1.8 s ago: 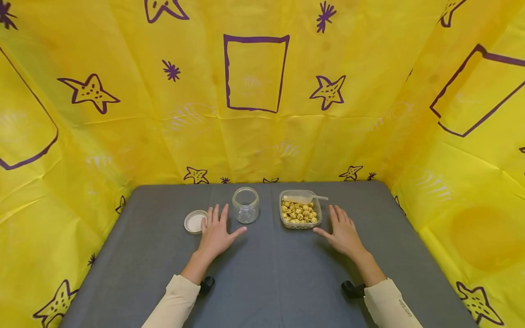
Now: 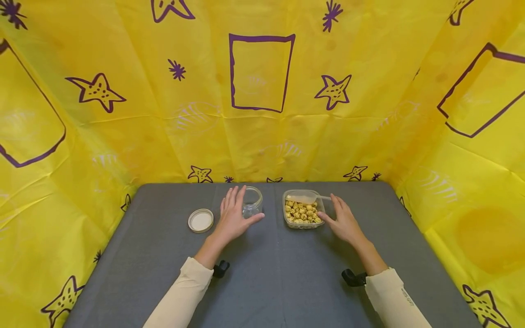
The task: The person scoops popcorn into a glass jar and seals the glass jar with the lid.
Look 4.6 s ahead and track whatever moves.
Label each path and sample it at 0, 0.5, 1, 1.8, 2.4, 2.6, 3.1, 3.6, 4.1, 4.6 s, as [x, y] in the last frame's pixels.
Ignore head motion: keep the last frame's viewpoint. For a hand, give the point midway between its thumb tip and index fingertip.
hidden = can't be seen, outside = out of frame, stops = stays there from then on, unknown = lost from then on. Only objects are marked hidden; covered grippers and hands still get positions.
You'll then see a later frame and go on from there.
left hand: [251, 200] [260, 200] [271, 203] [284, 211] stops

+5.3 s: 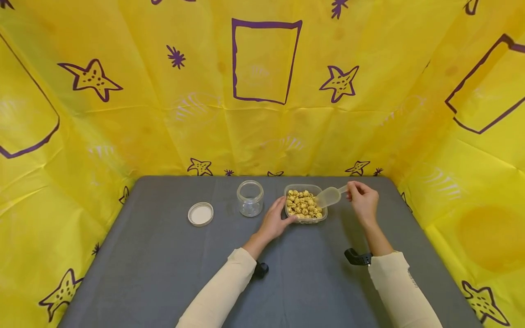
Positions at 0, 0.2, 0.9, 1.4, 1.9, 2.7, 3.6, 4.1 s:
translucent plastic scoop: [329, 196] [328, 197] [317, 204] [317, 204] [318, 205] [322, 202] stops
right hand: [347, 183] [346, 186] [335, 194] [335, 198] [336, 200] [341, 198] [343, 196] [343, 194]

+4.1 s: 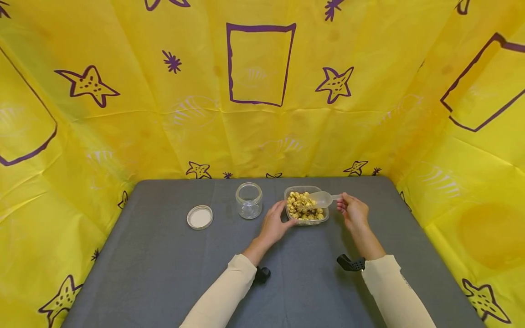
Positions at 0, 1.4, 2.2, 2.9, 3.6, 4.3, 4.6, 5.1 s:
translucent plastic scoop: [321, 200] [315, 195] [306, 191] [296, 187] [286, 180] [276, 180] stops
left hand: [290, 210] [284, 202] [275, 193] [262, 189] [247, 189] [241, 195] stops
right hand: [341, 194] [335, 188] [326, 184] [316, 179] [306, 171] [295, 171] [293, 172] [289, 169]

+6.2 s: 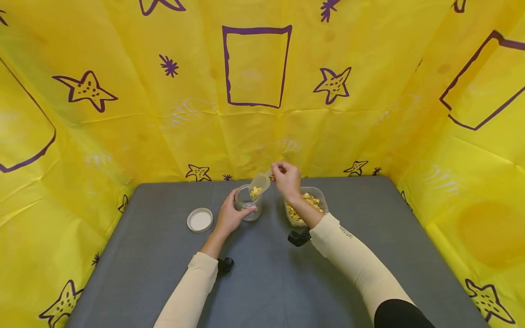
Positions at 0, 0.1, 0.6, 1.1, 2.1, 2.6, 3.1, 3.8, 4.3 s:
translucent plastic scoop: [262, 182] [261, 183] [256, 186] [259, 184] [261, 188] [265, 187] [268, 186] [280, 184] [292, 185]
left hand: [244, 199] [244, 199] [245, 199] [244, 198] [243, 198] [243, 198] [242, 198] [248, 193] [257, 192]
right hand: [268, 165] [267, 166] [255, 170] [266, 167] [277, 173] [282, 173] [287, 170] [299, 167] [311, 167]

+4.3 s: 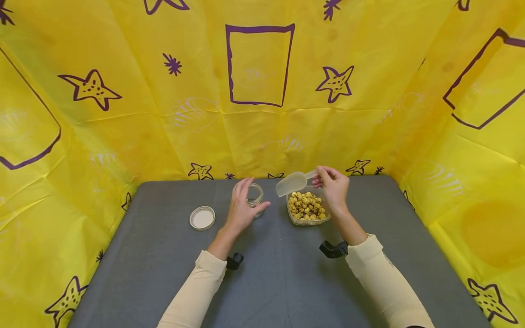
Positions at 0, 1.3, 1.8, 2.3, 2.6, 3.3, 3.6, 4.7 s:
translucent plastic scoop: [294, 183] [316, 188] [323, 189] [324, 191] [319, 193] [316, 195] [316, 198] [313, 204]
left hand: [259, 191] [283, 202] [285, 205] [290, 208] [292, 208] unknown
right hand: [313, 166] [336, 174] [342, 176] [342, 178] [335, 181] [328, 186] [331, 187] [327, 197]

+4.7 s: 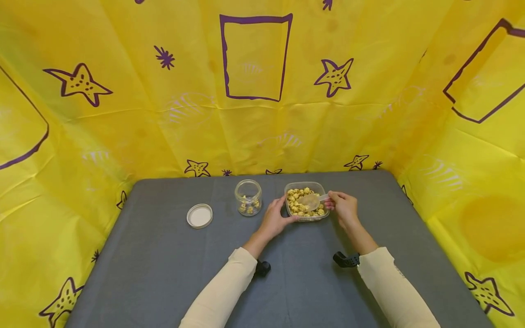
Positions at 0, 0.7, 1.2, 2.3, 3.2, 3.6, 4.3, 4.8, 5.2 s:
translucent plastic scoop: [312, 200] [313, 201] [317, 198] [311, 201] [319, 196] [320, 196] [321, 193] stops
right hand: [325, 194] [329, 194] [336, 193] [331, 194] [340, 191] [341, 190] [342, 189] stops

